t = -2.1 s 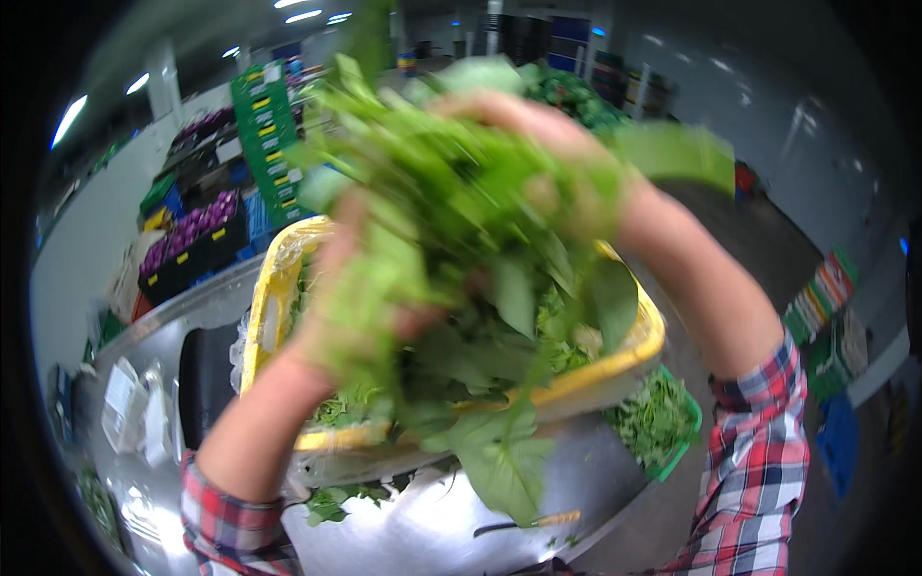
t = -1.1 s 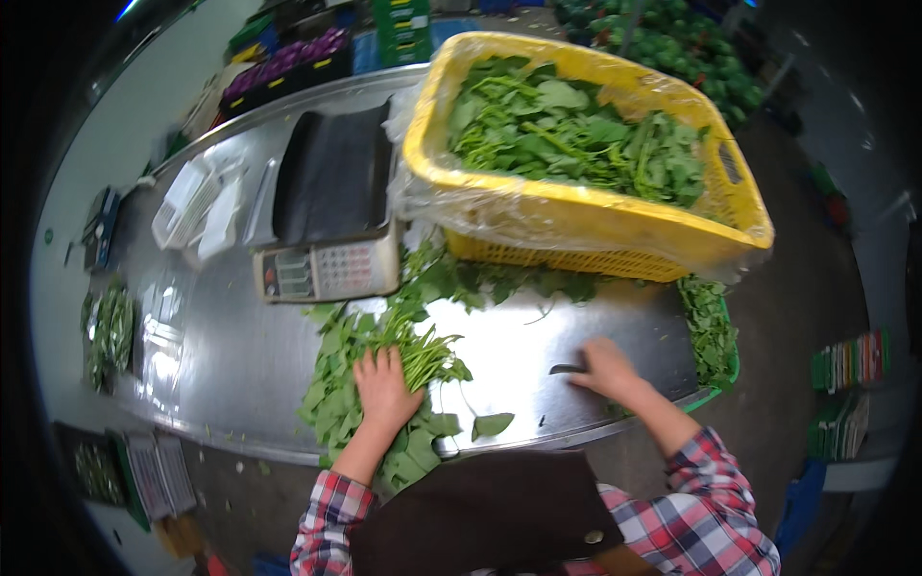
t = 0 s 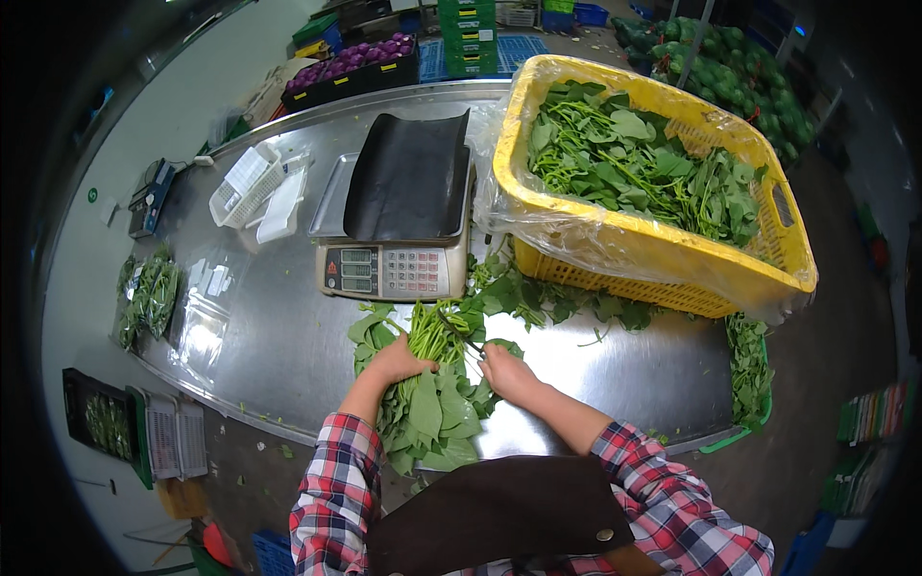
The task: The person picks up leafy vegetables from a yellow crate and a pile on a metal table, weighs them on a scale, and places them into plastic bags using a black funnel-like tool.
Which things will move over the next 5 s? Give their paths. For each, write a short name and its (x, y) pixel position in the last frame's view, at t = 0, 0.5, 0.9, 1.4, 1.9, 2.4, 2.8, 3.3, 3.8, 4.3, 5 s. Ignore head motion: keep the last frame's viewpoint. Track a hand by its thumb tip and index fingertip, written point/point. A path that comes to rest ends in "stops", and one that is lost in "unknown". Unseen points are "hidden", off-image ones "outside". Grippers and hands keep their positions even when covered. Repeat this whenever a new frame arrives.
large bundle of leafy greens: (429, 382) (429, 392) (437, 398) (441, 401) (464, 414) (448, 414) (432, 424) (465, 348) (457, 349) stops
curved knife with wooden handle: (481, 353) (571, 387) (513, 355) (609, 398) (506, 363) (562, 367) (603, 360) (638, 358) (645, 372) stops
left hand: (435, 368)/(409, 340) (446, 392)/(406, 339) (467, 411)/(458, 359) (463, 421)/(462, 362) (476, 398)/(467, 392) (445, 407)/(462, 393) (439, 407)/(454, 377) (434, 416)/(449, 381) (473, 423)/(476, 425) (457, 416)/(460, 415) (438, 430)/(448, 425)
right hand: (480, 364)/(489, 354) (573, 399)/(580, 394) (515, 374)/(525, 366) (606, 418)/(615, 410) (528, 384)/(538, 371) (564, 384)/(575, 373) (612, 378)/(623, 375) (636, 377)/(644, 367) (512, 415)/(521, 404) (511, 398)/(516, 390) (492, 430)/(491, 433)

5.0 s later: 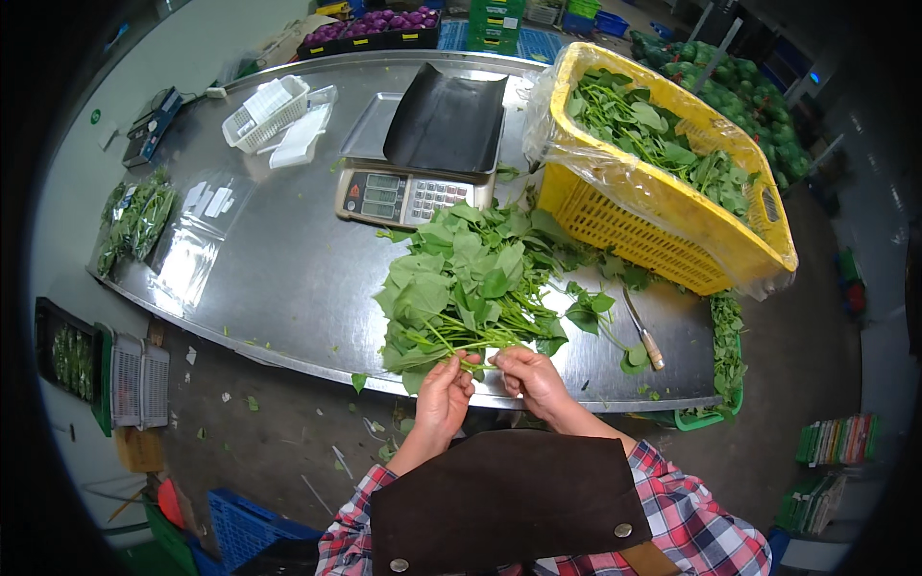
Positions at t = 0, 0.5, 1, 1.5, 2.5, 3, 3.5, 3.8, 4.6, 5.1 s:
thick bunch of trimmed green shoots: (444, 353) (433, 360) (402, 384) (455, 392) (462, 374) (408, 409) (412, 385) (422, 394) (426, 414) (440, 348)
left hand: (450, 357)/(459, 354) (470, 384)/(467, 372) (457, 405)/(453, 399) (498, 402)/(493, 400) (491, 357)/(486, 358) (419, 394)/(435, 380) (466, 390)/(466, 382) (470, 396)/(470, 393) (465, 429)/(475, 416) (481, 350)/(475, 355)
right hand: (506, 360)/(503, 365) (480, 377)/(488, 358) (497, 328)/(495, 326) (513, 390)/(509, 389) (520, 421)/(516, 414) (521, 352)/(525, 340) (511, 414)/(515, 399) (507, 411)/(510, 407) (551, 315)/(556, 309) (539, 378)/(539, 376)

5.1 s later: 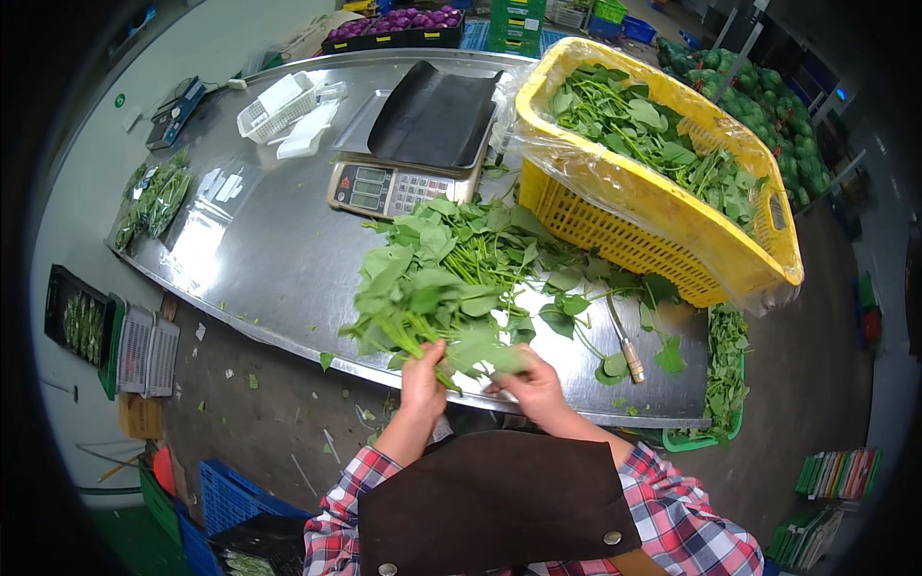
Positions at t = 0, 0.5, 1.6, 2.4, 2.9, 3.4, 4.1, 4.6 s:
thick bunch of trimmed green shoots: (403, 334) (381, 371) (406, 341) (393, 358) (371, 385) (347, 380) (370, 371) (372, 385)
left hand: (444, 341)/(438, 345) (408, 374)/(414, 375) (453, 356)/(458, 354) (419, 377)/(428, 362) (402, 404)/(416, 388) (381, 388)/(388, 392) (412, 375)/(418, 371) (409, 401)/(417, 400)
right hand: (493, 375)/(494, 373) (523, 358)/(519, 353) (504, 355)/(496, 347) (491, 397)/(490, 402) (592, 353)/(576, 354) (496, 324)/(505, 319) (482, 365)/(481, 367) (426, 405)/(441, 415)

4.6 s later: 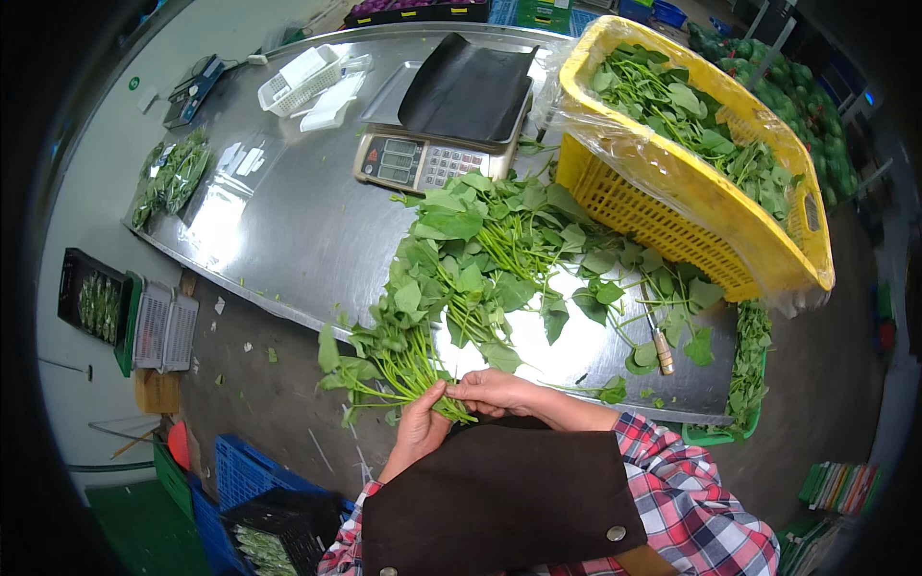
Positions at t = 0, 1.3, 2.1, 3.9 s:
thick bunch of trimmed green shoots: (396, 367) (387, 347) (402, 299) (399, 353)
left hand: (435, 384)/(443, 383) (432, 356)/(440, 352) (445, 317)/(451, 309) (431, 380)/(447, 382)
right hand: (452, 389)/(467, 400) (503, 324)/(514, 323) (593, 329)/(604, 310) (433, 360)/(439, 359)

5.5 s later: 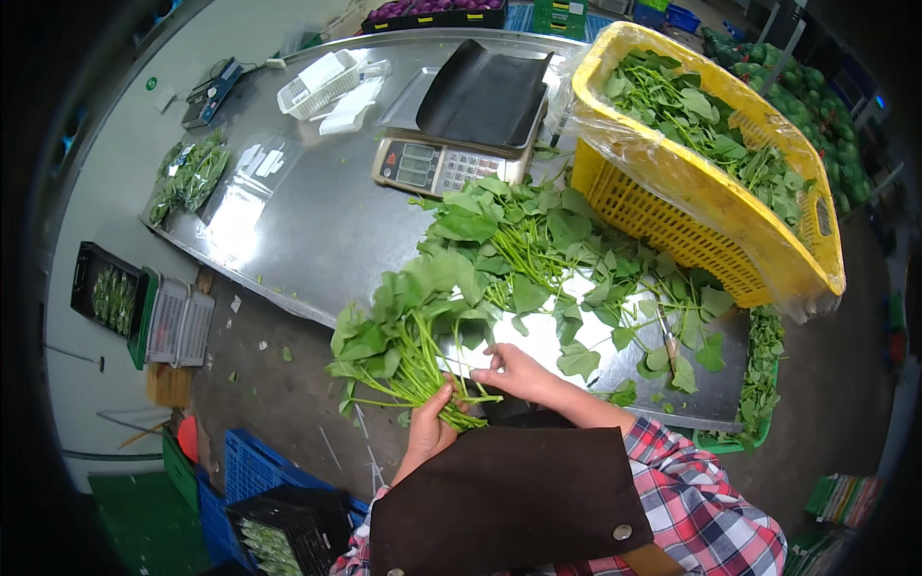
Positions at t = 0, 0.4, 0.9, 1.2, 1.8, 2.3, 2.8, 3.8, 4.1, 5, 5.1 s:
thick bunch of trimmed green shoots: (408, 357) (402, 353) (397, 348) (429, 279) (470, 76) (483, 73) stops
small bunch of trimmed green shoots: hidden hidden hidden hidden hidden hidden hidden (455, 301) (453, 295) (359, 258) (400, 271)
left hand: (451, 382)/(450, 373) (445, 377)/(446, 368) (440, 370)/(441, 363) (453, 321)/(453, 312) (483, 116)/(447, 86) (478, 272)/(477, 255) (482, 283)/(475, 266) (497, 327)/(497, 333) (478, 326)/(486, 322) (409, 294)/(412, 279) (438, 294)/(450, 282)
right hand: (469, 383)/(478, 373) (471, 362)/(465, 370) (592, 319)/(563, 326) (493, 356)/(500, 354) (564, 344)/(576, 332) (537, 302)/(551, 287) (556, 280)/(566, 270) (520, 352)/(526, 344) (570, 334)/(546, 351) (563, 333)/(577, 322) (546, 281)/(564, 278)

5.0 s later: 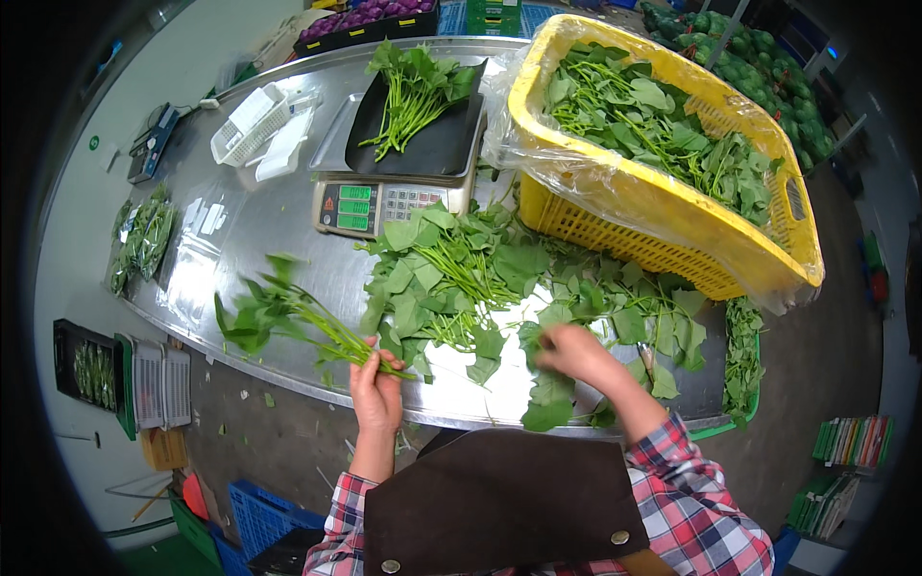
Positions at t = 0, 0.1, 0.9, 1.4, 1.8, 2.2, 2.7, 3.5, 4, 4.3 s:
small bunch of trimmed green shoots: (314, 325) (358, 334) (391, 324) (378, 337) (368, 335) (376, 335) (367, 337) (373, 388) (366, 326) (362, 332)
left hand: (372, 355)/(372, 337) (401, 352)/(411, 335) (417, 341)/(433, 341) (425, 367)/(439, 367) (394, 342)/(404, 342) (410, 356)/(424, 353) (414, 368)/(426, 359) (442, 407)/(452, 393) (421, 346)/(438, 360) (422, 354)/(429, 363)
right hand: (536, 364)/(549, 349) (512, 314)/(530, 307) (517, 327)/(494, 341) (441, 352)/(435, 360) (493, 369)/(483, 370) (491, 412)/(484, 370) (437, 389)/(440, 404) (532, 327)/(506, 297) (477, 390)/(476, 372) (471, 391)/(474, 380)

